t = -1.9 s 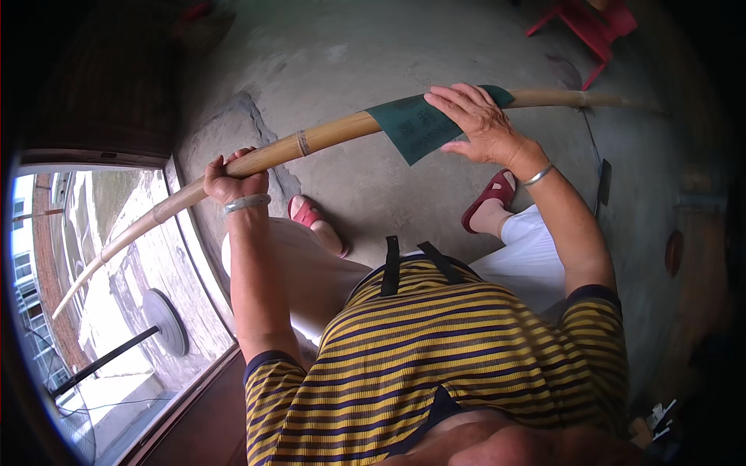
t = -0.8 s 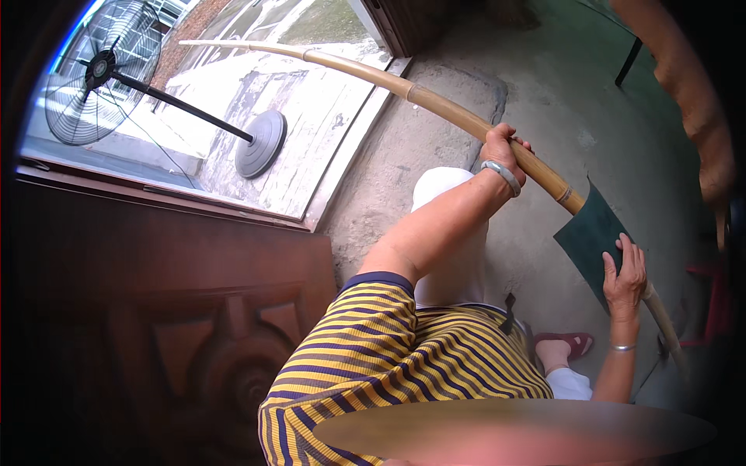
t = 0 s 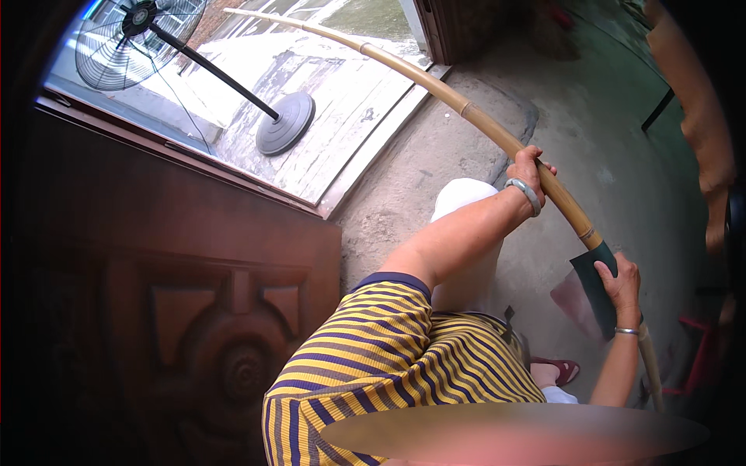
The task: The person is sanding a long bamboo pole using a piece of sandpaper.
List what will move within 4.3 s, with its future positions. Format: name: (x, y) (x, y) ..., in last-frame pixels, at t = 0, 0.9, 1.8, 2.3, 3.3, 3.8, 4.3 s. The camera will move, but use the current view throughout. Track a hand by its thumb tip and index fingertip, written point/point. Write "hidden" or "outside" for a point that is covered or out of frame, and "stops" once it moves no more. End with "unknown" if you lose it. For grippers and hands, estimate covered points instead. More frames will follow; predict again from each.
long bamboo pole: (580, 225) (569, 228) (588, 250) (585, 246) (589, 246) (598, 258) (600, 261)
green-backed sandpaper sheet: (597, 289) (603, 289) (615, 310) (613, 304) (612, 305) (619, 320) (630, 336)
left hand: (540, 147)/(538, 154) (491, 127)/(488, 131) (494, 121)/(490, 123) (490, 117)/(487, 121) (496, 111)/(498, 122) (503, 114)/(502, 125) (505, 116)/(505, 127)
right hand: (598, 261)/(615, 263) (622, 272)/(622, 281) (630, 276)/(625, 283) (627, 271)/(622, 280) (622, 265)/(616, 275) (637, 287)/(631, 295) (646, 304)/(640, 310)

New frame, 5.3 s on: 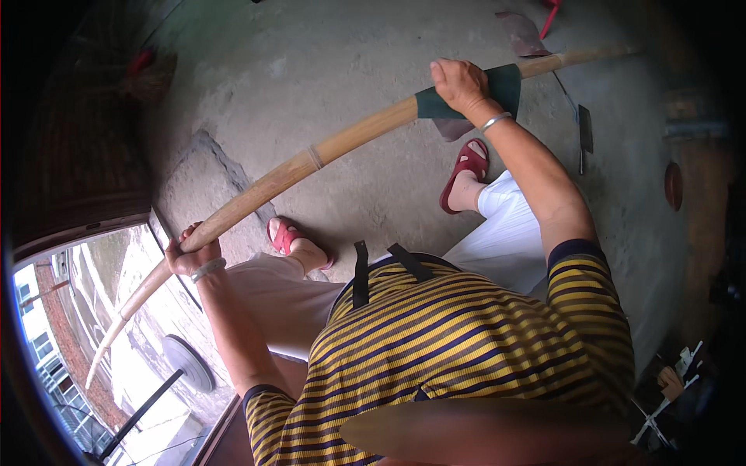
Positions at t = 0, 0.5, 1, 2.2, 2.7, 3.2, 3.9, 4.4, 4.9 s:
long bamboo pole: (316, 157) (292, 174) (347, 118) (342, 135) (349, 132) (348, 134) (336, 134) (346, 132) (345, 133)
green-backed sandpaper sheet: (469, 96) (375, 135) (424, 97) (466, 86) (471, 85) (479, 84) (412, 107) (423, 104) (496, 78)
left hand: (173, 240)/(183, 241) (175, 241)/(184, 242) (183, 220)/(190, 212) (169, 247)/(178, 249) (171, 241)/(180, 242) (179, 231)/(183, 234) (183, 224)/(189, 221) (187, 226)/(194, 222) (186, 234)/(192, 229)
right hand: (434, 63)/(441, 71) (317, 133)/(333, 134) (375, 85)/(385, 86) (438, 61)/(445, 69) (448, 60)/(451, 67) (464, 62)/(462, 64) (379, 96)/(384, 100) (393, 90)/(397, 94) (481, 55)/(479, 57)

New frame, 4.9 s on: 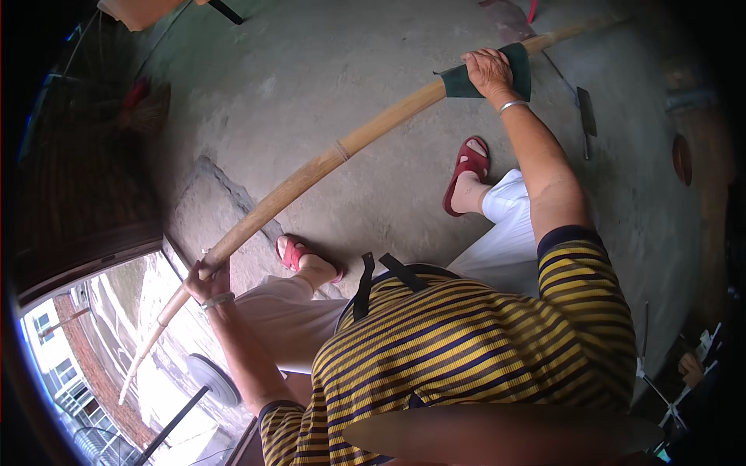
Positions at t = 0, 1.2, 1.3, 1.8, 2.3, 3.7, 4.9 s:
long bamboo pole: (339, 151) (308, 189) (305, 190) (300, 192) (308, 185) (312, 182) (286, 187)
green-backed sandpaper sheet: (488, 76) (479, 95) (438, 116) (410, 131) (407, 129) (442, 109) (363, 147)
left hand: (197, 260)/(203, 254) (178, 284)/(188, 282) (179, 280)/(190, 279) (179, 282)/(191, 281) (183, 275)/(193, 275) (183, 273)/(194, 273) (196, 245)/(204, 244)
right hand: (470, 54)/(469, 55) (452, 59)/(460, 66) (397, 90)/(409, 94) (370, 109)/(382, 111) (368, 110)/(378, 110) (410, 77)/(419, 84) (323, 128)/(340, 131)

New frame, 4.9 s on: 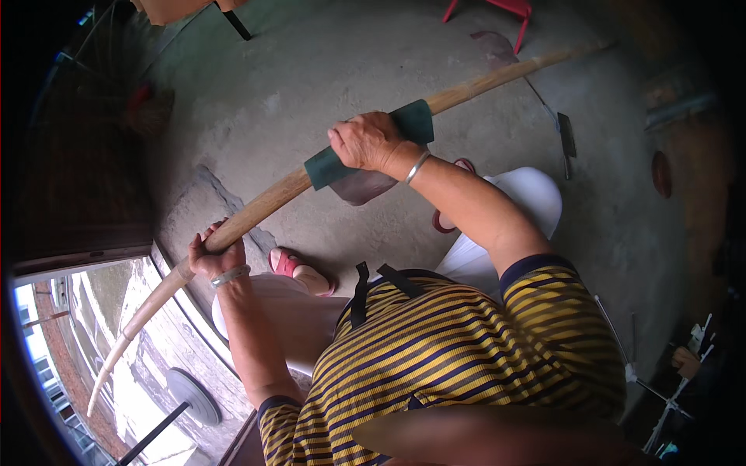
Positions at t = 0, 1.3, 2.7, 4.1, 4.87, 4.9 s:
long bamboo pole: (294, 184) (367, 150) (323, 173) (263, 208) (280, 195) (275, 200)
green-backed sandpaper sheet: (367, 153) (475, 99) (424, 118) (325, 181) (380, 150) (384, 150)
left hand: (197, 235)/(205, 234) (173, 273)/(177, 277) (182, 261)/(187, 263) (222, 214)/(224, 215) (179, 253)/(191, 246) (172, 263)/(185, 254)
right hand: (334, 132)/(348, 138) (459, 74)/(462, 80) (397, 102)/(400, 104) (316, 163)/(312, 155) (373, 151)/(374, 132) (383, 148)/(383, 129)

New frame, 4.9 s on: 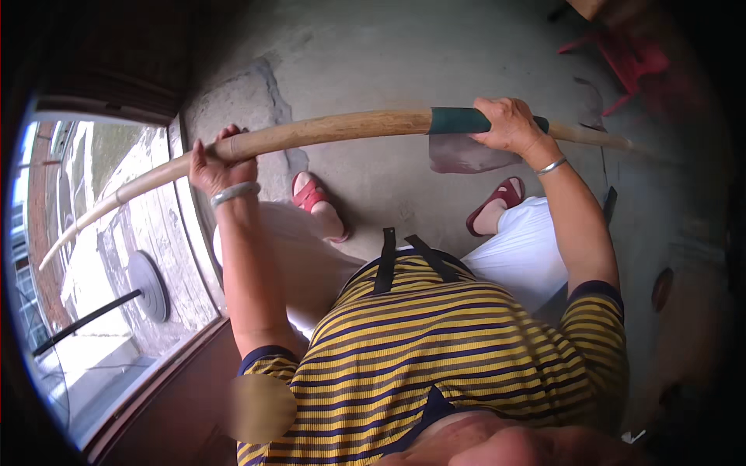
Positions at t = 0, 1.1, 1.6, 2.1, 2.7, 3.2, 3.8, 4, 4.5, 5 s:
long bamboo pole: (350, 125) (333, 137) (331, 135) (330, 128) (326, 102) (320, 114) (329, 116) (330, 114) (326, 116) (322, 115)
green-backed sandpaper sheet: (473, 133) (391, 139) (388, 133) (414, 123) (462, 119) (455, 124) (465, 127) (464, 128) (460, 129) (457, 128)
left hand: (198, 141)/(216, 138) (217, 140)/(220, 143) (233, 134)/(236, 138) (232, 130)/(234, 135) (376, 123)/(383, 126) (399, 121)/(401, 121) (405, 180)/(409, 162) (409, 178)/(415, 161) (401, 177)/(406, 158) (395, 179)/(402, 160)
right hand: (473, 130)/(482, 114) (390, 141)/(393, 126) (381, 133)/(378, 126) (427, 123)/(428, 111) (472, 111)/(471, 95) (467, 119)/(462, 102) stops

